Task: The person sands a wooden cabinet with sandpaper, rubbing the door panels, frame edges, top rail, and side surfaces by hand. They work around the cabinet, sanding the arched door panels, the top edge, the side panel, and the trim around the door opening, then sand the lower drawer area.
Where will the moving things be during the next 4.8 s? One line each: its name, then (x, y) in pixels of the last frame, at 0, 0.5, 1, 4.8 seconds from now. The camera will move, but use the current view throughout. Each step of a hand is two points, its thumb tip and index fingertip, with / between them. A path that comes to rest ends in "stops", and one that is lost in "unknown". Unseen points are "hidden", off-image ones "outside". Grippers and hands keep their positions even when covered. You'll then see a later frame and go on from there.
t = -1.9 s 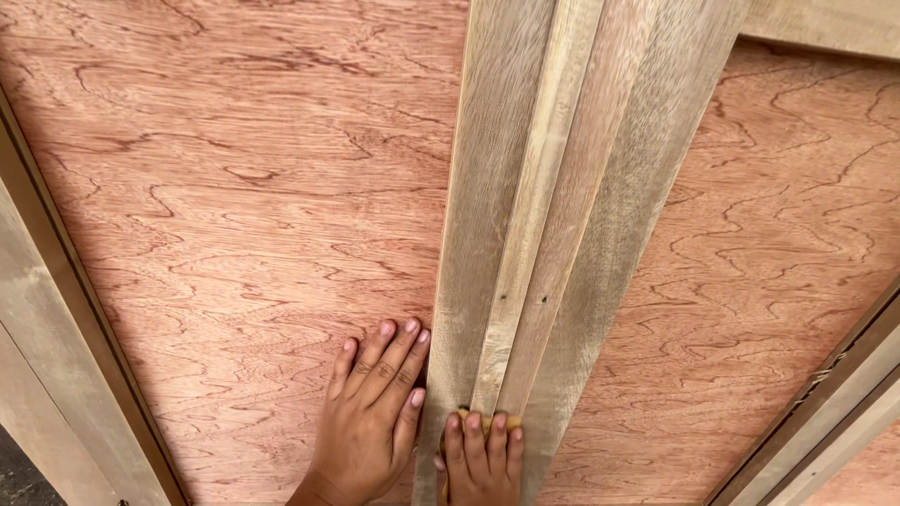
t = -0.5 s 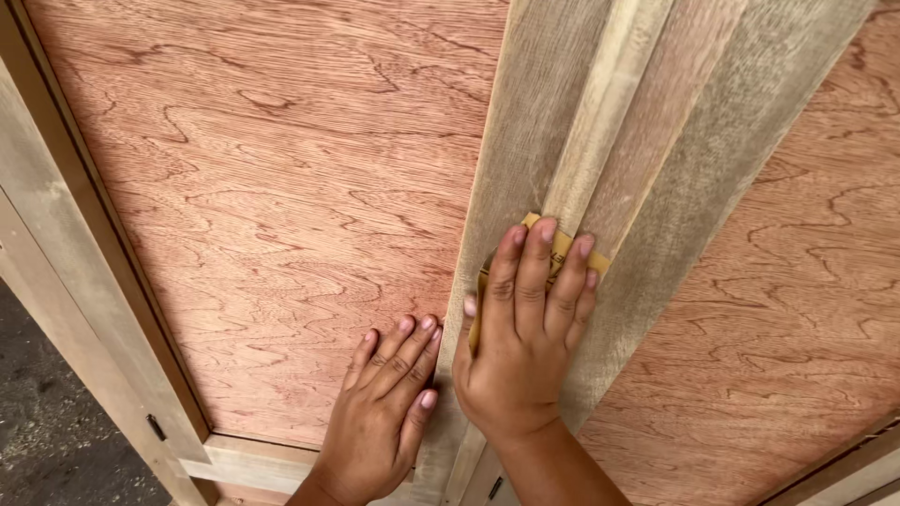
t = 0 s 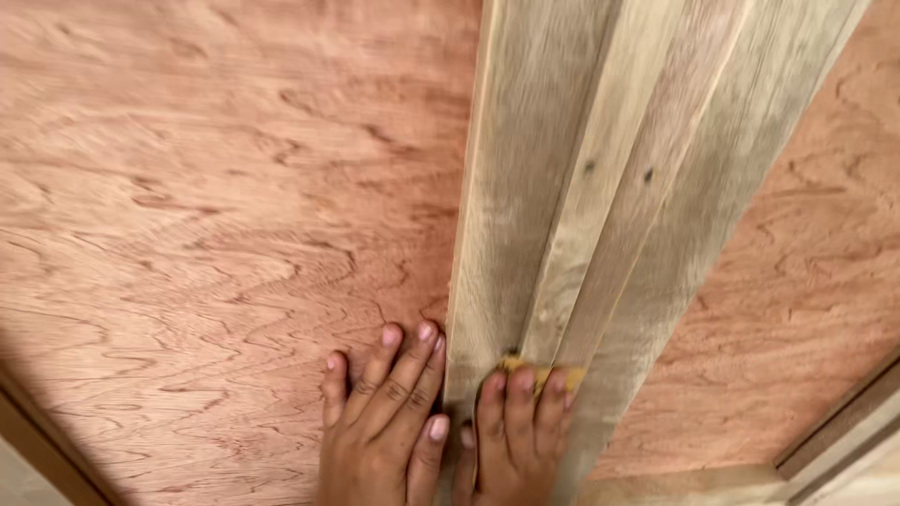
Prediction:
folded yellow and black sandpaper: (539, 382) (533, 399) (503, 504) (559, 326)
left hand: (437, 410)/(438, 345) (407, 483)/(405, 464) (430, 505)/(430, 454) unknown
right hand: (475, 432)/(498, 379) (479, 421)/(506, 369) outside/(465, 484) (516, 363)/(523, 311)

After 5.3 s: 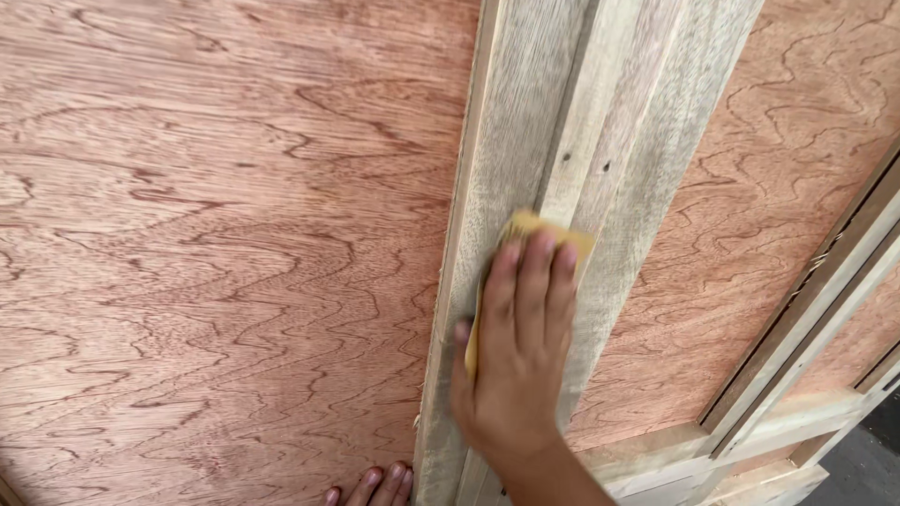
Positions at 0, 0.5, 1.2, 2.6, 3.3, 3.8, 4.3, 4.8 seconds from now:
folded yellow and black sandpaper: (527, 267) (477, 491) outside (437, 500) (453, 366) (434, 486) (450, 429) (446, 459)
right hand: (466, 324)/(512, 255) (433, 470)/(442, 476) outside/(449, 495) (474, 500)/(480, 505) outside/(496, 438) outside/(502, 452) outside/(507, 461) outside/(504, 496)

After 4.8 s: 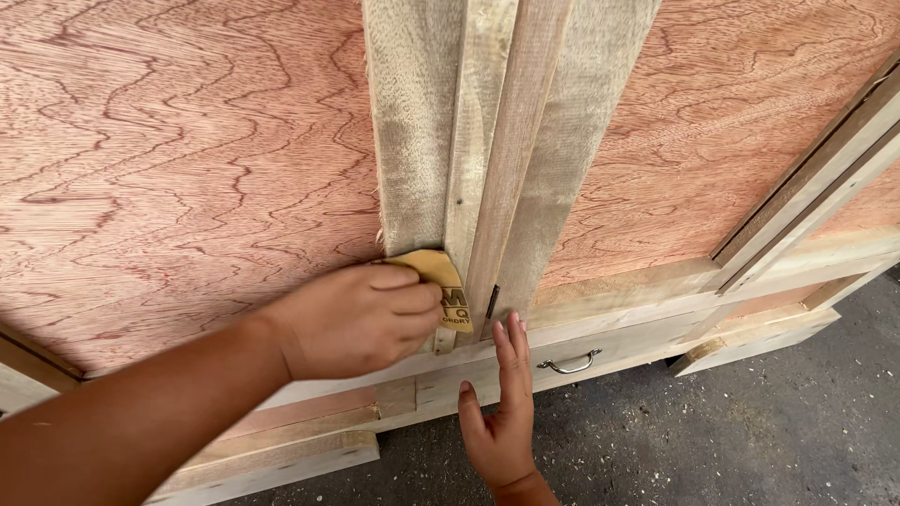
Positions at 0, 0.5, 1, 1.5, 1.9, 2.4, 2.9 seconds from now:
folded yellow and black sandpaper: (436, 287) (426, 347) (445, 299) (434, 315) (440, 370) (430, 450) (433, 395)
left hand: (396, 334)/(410, 324) (411, 396)/(412, 387) (398, 360)/(399, 352) (376, 360)/(392, 347) (414, 422)/(414, 419) (407, 382)/(392, 362) (373, 377)/(368, 314)
right hand: (472, 384)/(496, 320) (462, 397)/(474, 353) (451, 395)/(453, 368) (451, 403)/(451, 379) (435, 442)/(461, 380) (446, 420)/(437, 430) (454, 354)/(445, 357)

